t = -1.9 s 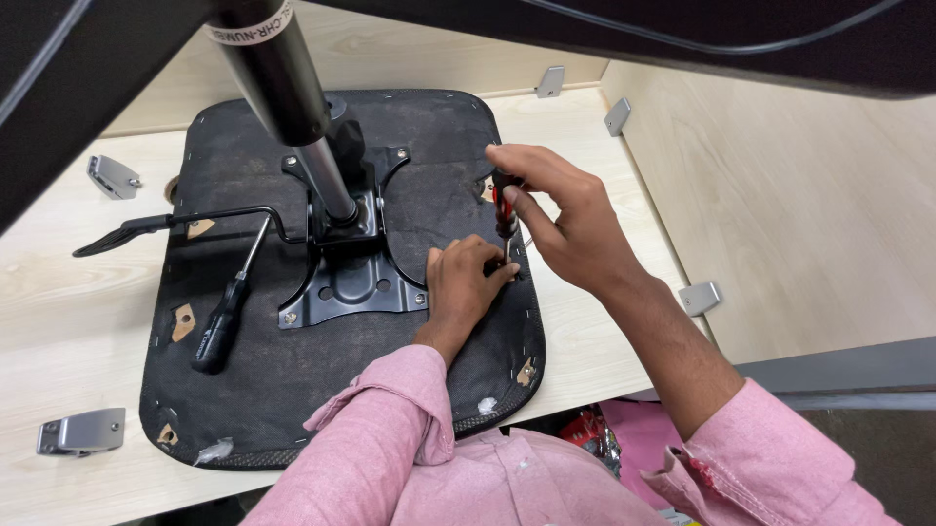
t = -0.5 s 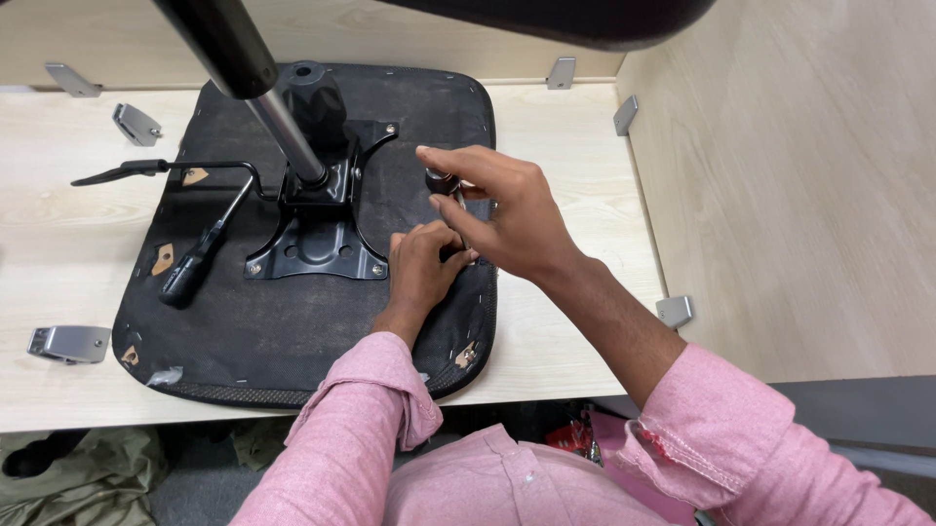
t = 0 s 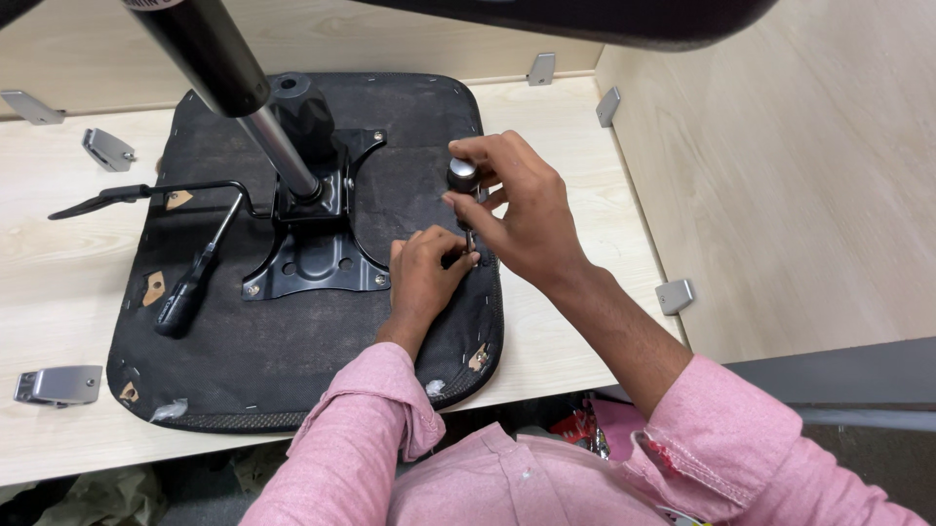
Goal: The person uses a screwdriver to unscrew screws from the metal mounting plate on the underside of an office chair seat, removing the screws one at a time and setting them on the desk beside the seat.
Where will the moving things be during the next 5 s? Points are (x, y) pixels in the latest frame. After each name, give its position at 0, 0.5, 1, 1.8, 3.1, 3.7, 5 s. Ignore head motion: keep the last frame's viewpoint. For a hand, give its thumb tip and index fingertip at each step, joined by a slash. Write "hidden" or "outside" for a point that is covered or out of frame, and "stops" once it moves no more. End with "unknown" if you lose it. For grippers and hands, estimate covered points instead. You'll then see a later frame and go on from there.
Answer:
red and black screwdriver: (465, 202) (450, 199) (453, 203) (427, 236) (443, 203) (457, 203) (441, 208)
right hand: (447, 194)/(449, 147) (443, 178)/(433, 134) (456, 192)/(441, 148) (417, 245)/(396, 215) (412, 198)/(416, 175) (435, 186)/(439, 160) (412, 206)/(416, 190)

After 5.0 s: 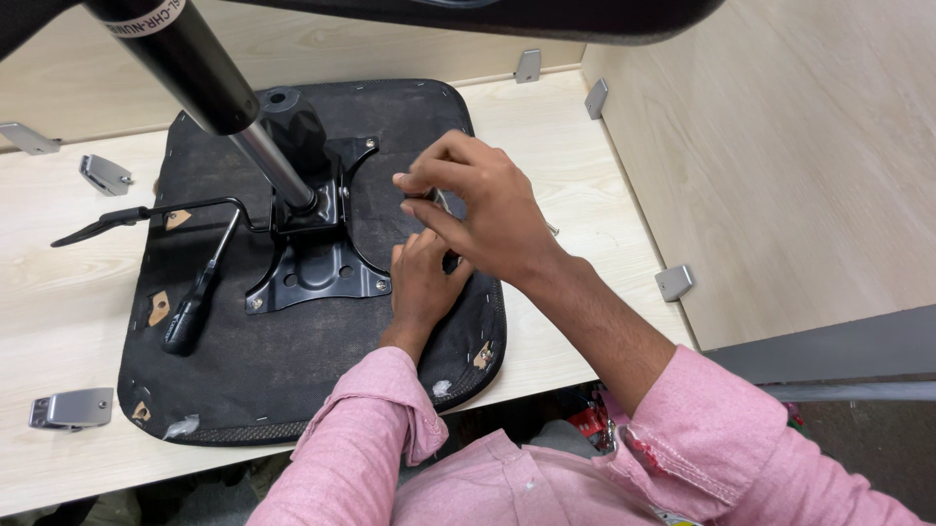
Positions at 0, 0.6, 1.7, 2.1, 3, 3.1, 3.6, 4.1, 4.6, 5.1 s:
red and black screwdriver: (433, 207) (432, 203) (420, 224) (437, 219) (422, 221) (423, 220) (433, 211) (451, 206) (440, 213) (430, 217)
right hand: (404, 208)/(408, 192) (409, 206)/(409, 193) (408, 230)/(397, 212) (412, 213)/(420, 202) (414, 221)/(407, 213) (414, 222)/(411, 216) (430, 218)/(420, 204) (435, 196)/(430, 181) (426, 206)/(413, 185) (414, 216)/(400, 189)

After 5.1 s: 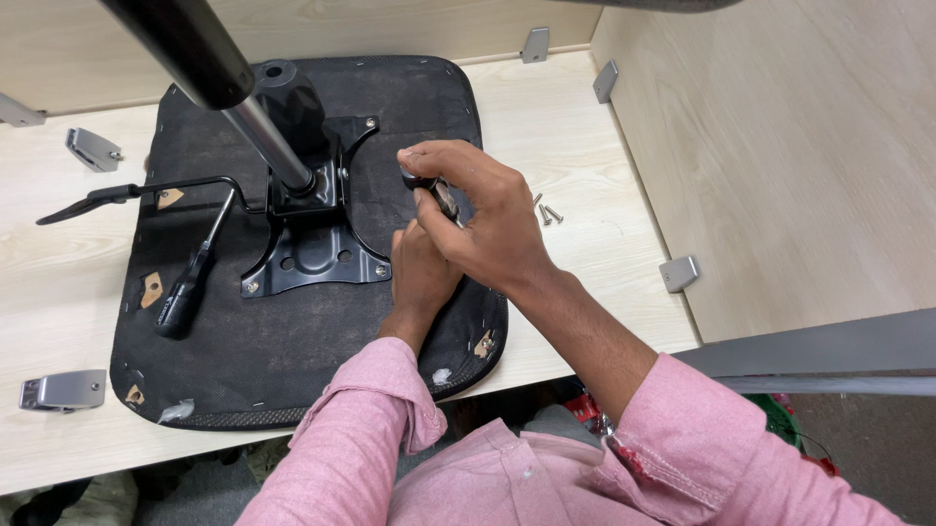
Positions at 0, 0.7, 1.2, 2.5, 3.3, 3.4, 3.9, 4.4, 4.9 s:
red and black screwdriver: (436, 194) (430, 183) (419, 204) (452, 191) (437, 182) (438, 181) (463, 184) (445, 177) (436, 178)
right hand: (420, 193)/(405, 165) (415, 178)/(404, 159) (393, 203)/(381, 183) (422, 164)/(427, 149) (414, 178)/(406, 164) (420, 171)/(410, 156) (426, 163)/(442, 147) (421, 171)/(407, 147) (413, 179)/(398, 157)

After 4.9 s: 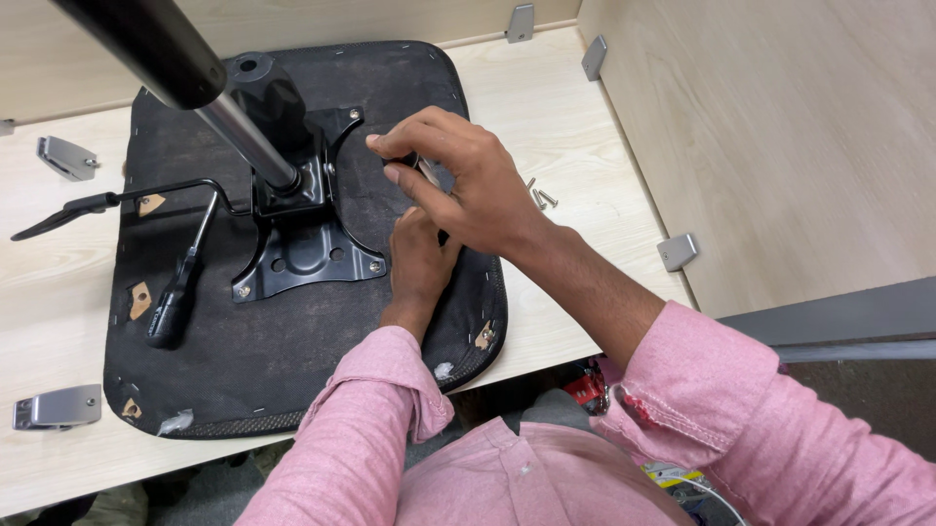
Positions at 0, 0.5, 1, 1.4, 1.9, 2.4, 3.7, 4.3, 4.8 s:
red and black screwdriver: (418, 172) (433, 180) (429, 163) (434, 170) (435, 169) (436, 167) (431, 158) (454, 162) (449, 162)
right hand: (394, 175)/(377, 152) (408, 174)/(389, 145) (398, 157)/(394, 119) (409, 141)/(399, 107) (418, 146)/(403, 102) (421, 148)/(409, 100) (419, 148)/(407, 113) (431, 134)/(439, 105) (425, 123)/(431, 110)

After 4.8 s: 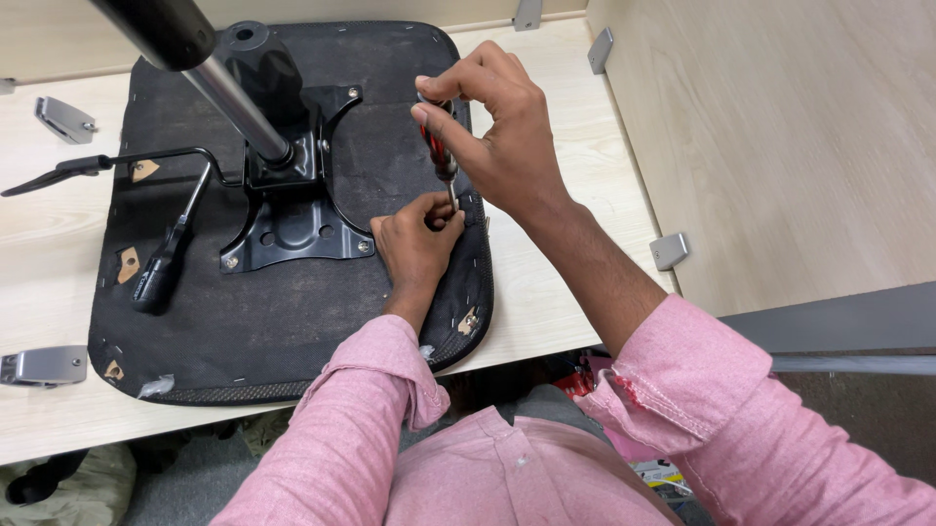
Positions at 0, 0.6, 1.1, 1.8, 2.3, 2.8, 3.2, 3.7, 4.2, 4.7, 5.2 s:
red and black screwdriver: (442, 153) (440, 154) (446, 151) (459, 146) (457, 143) (455, 141) (455, 144) (442, 152) (445, 149) (458, 150) (466, 154)
right hand: (419, 110)/(426, 97) (408, 116)/(425, 105) (428, 104)/(433, 92) (440, 99)/(454, 88) (447, 91)/(450, 76) (449, 88)/(445, 69) (448, 100)/(445, 84) (421, 113)/(420, 98) (441, 112)/(428, 89) (439, 117)/(453, 102) (450, 118)/(473, 106)

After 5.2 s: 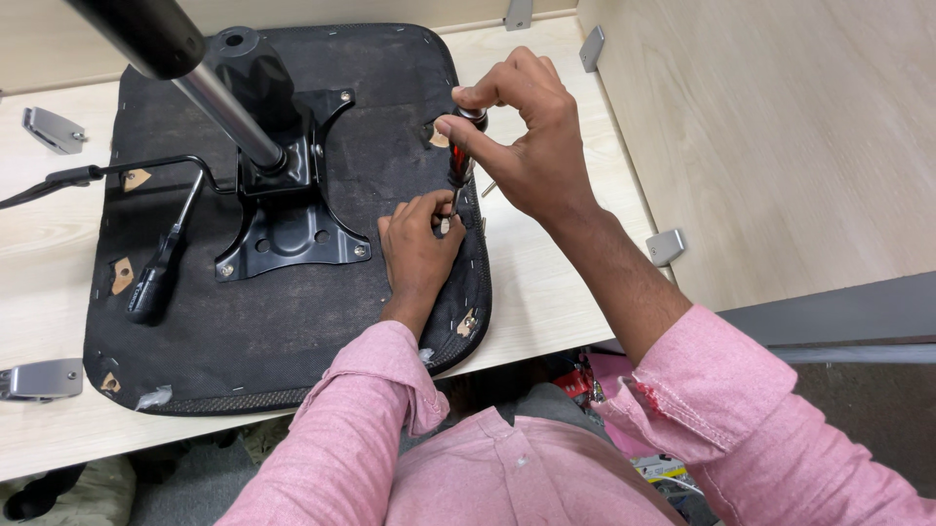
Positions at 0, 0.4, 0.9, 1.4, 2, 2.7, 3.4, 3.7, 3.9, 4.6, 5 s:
red and black screwdriver: (461, 159) (454, 159) (447, 154) (455, 149) (465, 146) (448, 161) (444, 166) (451, 164) (452, 162) (450, 163) (445, 172)
right hand: (444, 124)/(467, 111) (438, 127)/(454, 115) (439, 112)/(444, 105) (458, 105)/(450, 86) (477, 104)/(465, 89) (445, 131)/(442, 109) (425, 136)/(432, 115) (442, 126)/(442, 109) (447, 125)/(444, 108) (449, 128)/(443, 107) (429, 138)/(433, 120)

